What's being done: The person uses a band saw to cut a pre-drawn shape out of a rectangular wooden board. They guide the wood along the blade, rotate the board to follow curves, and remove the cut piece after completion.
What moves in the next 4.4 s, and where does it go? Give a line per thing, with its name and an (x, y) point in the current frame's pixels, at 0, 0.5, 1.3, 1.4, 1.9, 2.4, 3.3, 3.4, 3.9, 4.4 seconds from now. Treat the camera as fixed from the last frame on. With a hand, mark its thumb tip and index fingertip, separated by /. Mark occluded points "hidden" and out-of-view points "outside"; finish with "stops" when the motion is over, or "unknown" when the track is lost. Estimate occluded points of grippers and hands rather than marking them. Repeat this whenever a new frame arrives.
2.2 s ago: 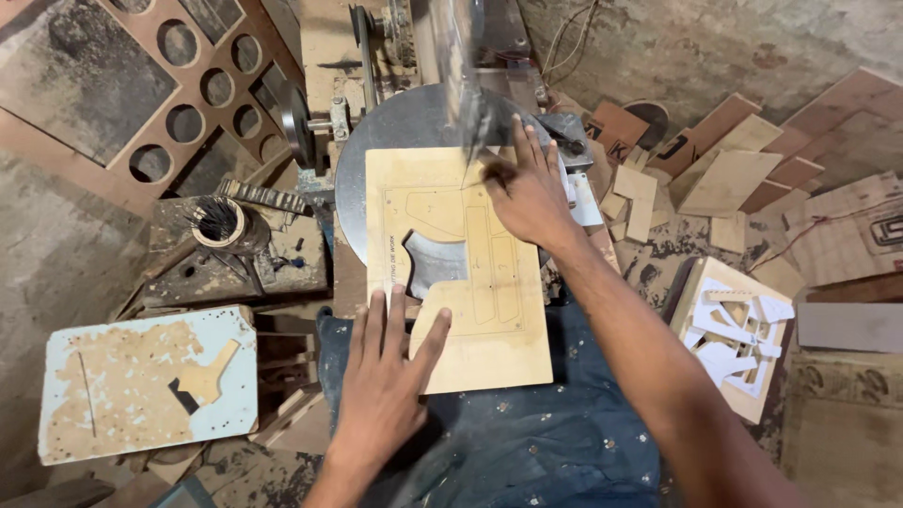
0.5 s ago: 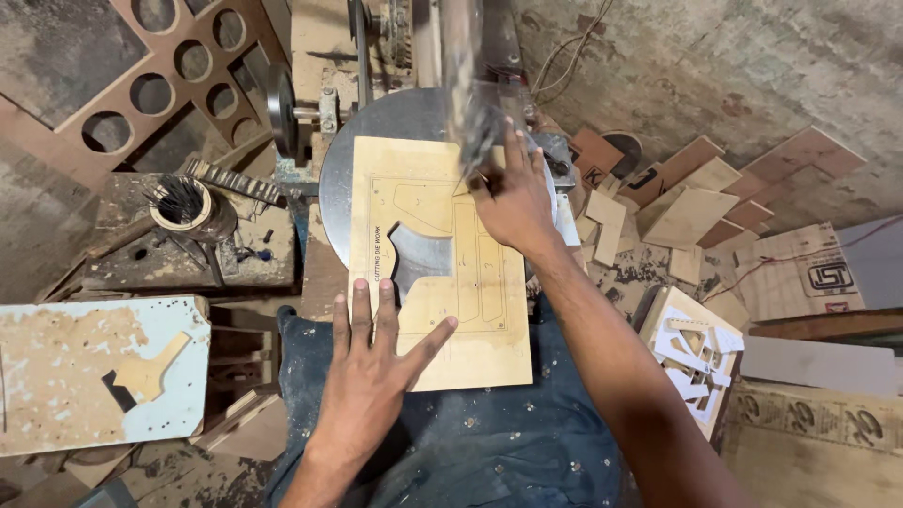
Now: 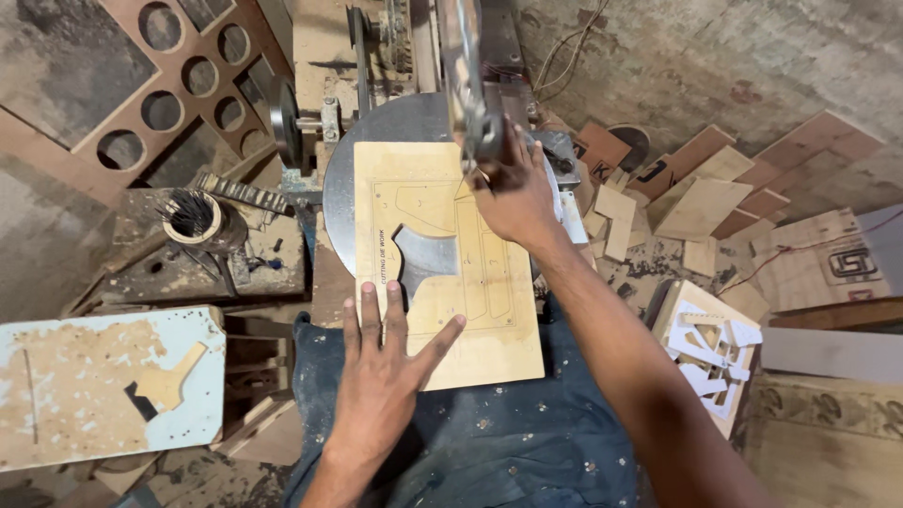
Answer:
rectangular plywood board with drawn pattern: (446, 264) (444, 261) (452, 250) (453, 248) (455, 245) (453, 238) (452, 236) (455, 235) (454, 241) (451, 243)
left hand: (395, 351)/(462, 314) (402, 350)/(461, 308) (411, 338)/(466, 297) (411, 337)/(466, 296) (418, 335)/(470, 291) (419, 328)/(470, 285) (432, 197)/(427, 155) (438, 162)/(441, 120) (419, 170)/(427, 136) (412, 178)/(413, 140)
right hand: (473, 182)/(470, 165) (472, 181)/(478, 172) (483, 175)/(496, 128) (486, 176)/(501, 111) (487, 180)/(476, 130) (484, 159)/(490, 98) (479, 130)/(485, 84) (484, 123)/(483, 88) (495, 287)/(513, 244) (495, 279)/(516, 230)

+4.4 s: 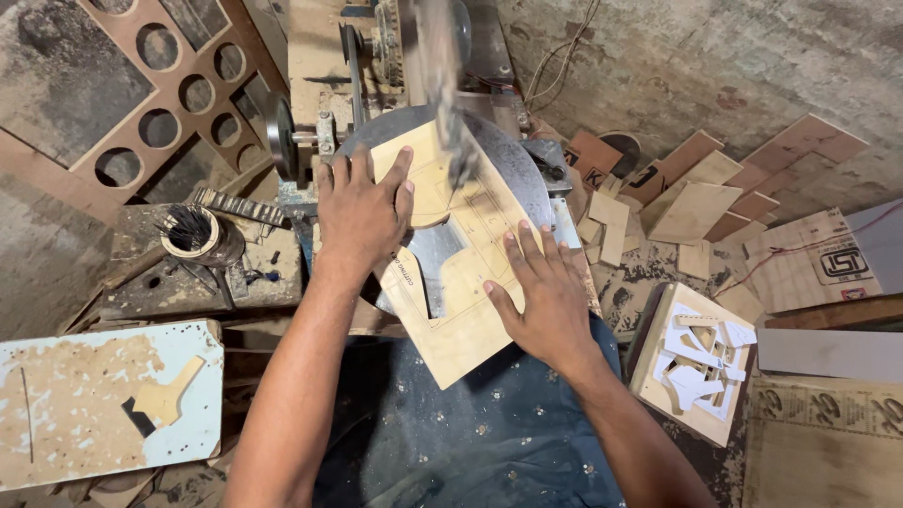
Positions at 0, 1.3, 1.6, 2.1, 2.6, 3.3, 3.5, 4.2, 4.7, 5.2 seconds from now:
rectangular plywood board with drawn pattern: (446, 250) (462, 220) (465, 219) (466, 217) (465, 213) (462, 208) (461, 207) (464, 199) (462, 195) (457, 190)
left hand: (407, 188)/(407, 150) (412, 207)/(413, 163) (412, 207)/(412, 163) (412, 203)/(412, 160) (412, 201)/(410, 158) (410, 198)/(403, 155) (410, 197)/(402, 154) (411, 191)/(400, 148) (406, 189)/(394, 146) (404, 186)/(391, 143)
right hand: (490, 284)/(510, 235) (492, 221)/(509, 179) (470, 260)/(490, 213) (475, 254)/(491, 206) (478, 248)/(492, 204) (478, 237)/(489, 190) (479, 236)/(492, 185) (480, 227)/(492, 176) (477, 221)/(486, 170) (476, 219)/(483, 166)

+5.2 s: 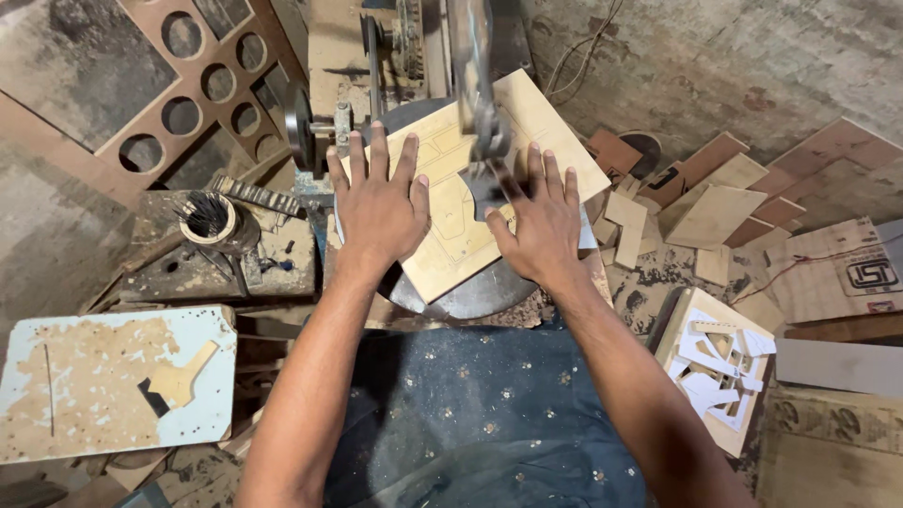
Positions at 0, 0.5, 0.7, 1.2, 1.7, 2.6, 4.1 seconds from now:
rectangular plywood board with drawn pattern: (473, 185) (470, 181) (470, 179) (468, 173) (465, 169) (464, 161) (419, 159)
left hand: (419, 180)/(408, 136) (416, 175)/(406, 133) (416, 173)/(406, 130) (414, 169)/(402, 125) (410, 165)/(399, 121) (410, 156)/(399, 114) (449, 270)/(380, 188)
right hand: (491, 215)/(499, 162) (488, 210)/(499, 159) (488, 209)/(498, 157) (484, 207)/(493, 151) (482, 202)/(489, 144) (486, 190)/(494, 139) (482, 230)/(488, 182)

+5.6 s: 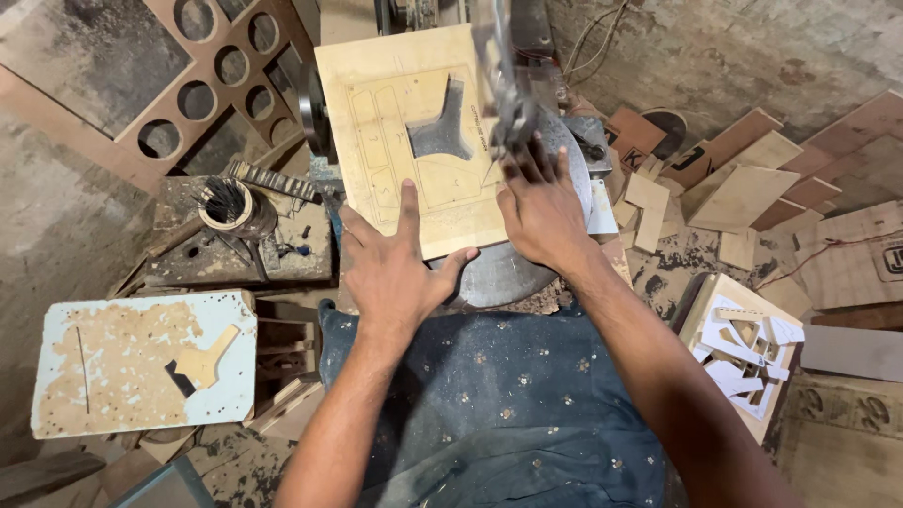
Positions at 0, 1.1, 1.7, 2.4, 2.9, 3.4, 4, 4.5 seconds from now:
rectangular plywood board with drawn pattern: (420, 144) (394, 171) (390, 204) (408, 243) (400, 252) (402, 251) (402, 240) (401, 236)
left hand: (474, 251)/(406, 181) (471, 296)/(409, 233) (473, 328)/(461, 268) (532, 305)/(506, 267) (525, 309)/(498, 271) (527, 306)/(501, 270) (521, 303)/(499, 265) (513, 301)/(494, 259)
right hand: (504, 191)/(504, 156) (500, 210)/(510, 174) (508, 188)/(508, 160) (501, 174)/(509, 145) (484, 175)/(483, 153) (487, 172)/(485, 155) (493, 170)/(492, 155) (491, 168)/(493, 146)

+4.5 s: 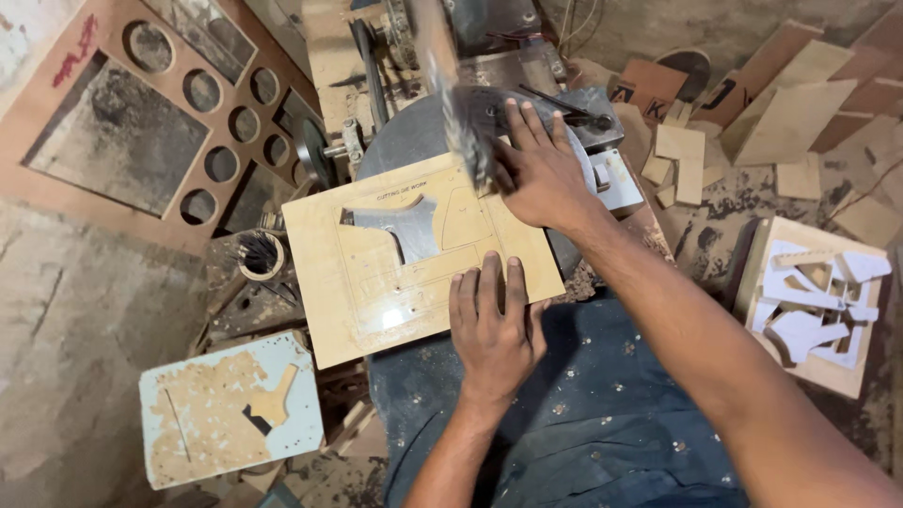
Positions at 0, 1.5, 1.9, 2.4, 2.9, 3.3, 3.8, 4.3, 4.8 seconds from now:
rectangular plywood board with drawn pattern: (419, 255) (411, 220) (399, 230) (407, 234) (412, 230) (416, 228) (432, 230) stops
small four-sided plywood piece: hidden hidden hidden hidden hidden hidden hidden (593, 352) (320, 410)
left hand: (540, 299)/(512, 261) (542, 284)/(466, 212) (540, 290)/(463, 216) (533, 314)/(462, 218) (460, 321)/(456, 217) (437, 302)/(456, 205) (464, 304)/(488, 210) (558, 324)/(525, 282) (337, 392)/(305, 383)
right hand: (494, 168)/(493, 144) (520, 157)/(512, 96) (605, 115)/(594, 107) (587, 202)/(581, 150) (632, 200)/(617, 192) (595, 274)/(590, 266) (444, 276)/(456, 215) (599, 360)/(618, 326) (538, 391)/(533, 363)

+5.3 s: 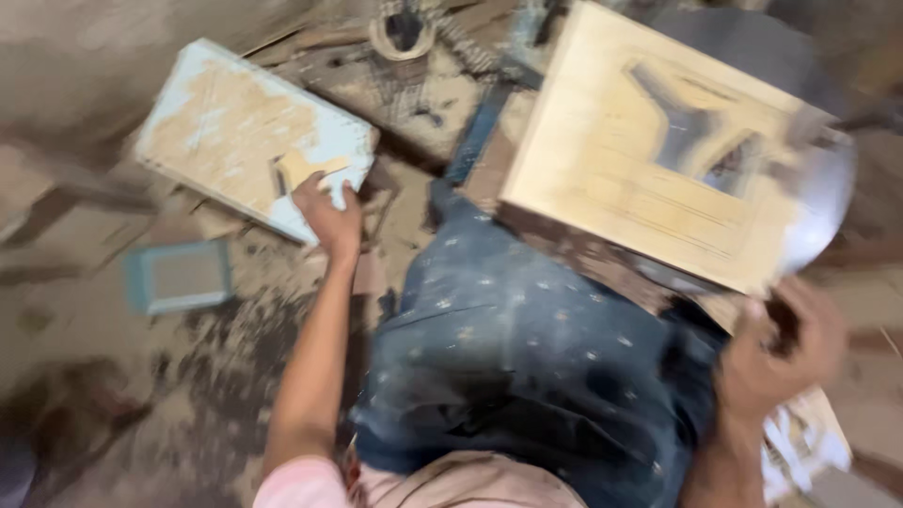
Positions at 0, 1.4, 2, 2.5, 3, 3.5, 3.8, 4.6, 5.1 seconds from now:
rectangular plywood board with drawn pattern: (666, 148) (736, 102) (751, 108) (745, 107) (751, 99) (753, 100) stops
left hand: (344, 175)/(316, 162) (661, 228)/(634, 110) (659, 221)/(647, 105) (665, 213)/(654, 102) (673, 209)/(656, 105) (686, 207)/(660, 97) (685, 204)/(659, 96) (688, 196)/(670, 89) (689, 190)/(672, 86)
right hand: (743, 297)/(768, 288) (743, 261)/(767, 247) (754, 245)/(769, 226) (705, 175)/(714, 150) (715, 169)/(727, 140) (715, 167)/(721, 141) (715, 164)/(722, 142) (721, 163)/(727, 146) (723, 161)/(729, 144)

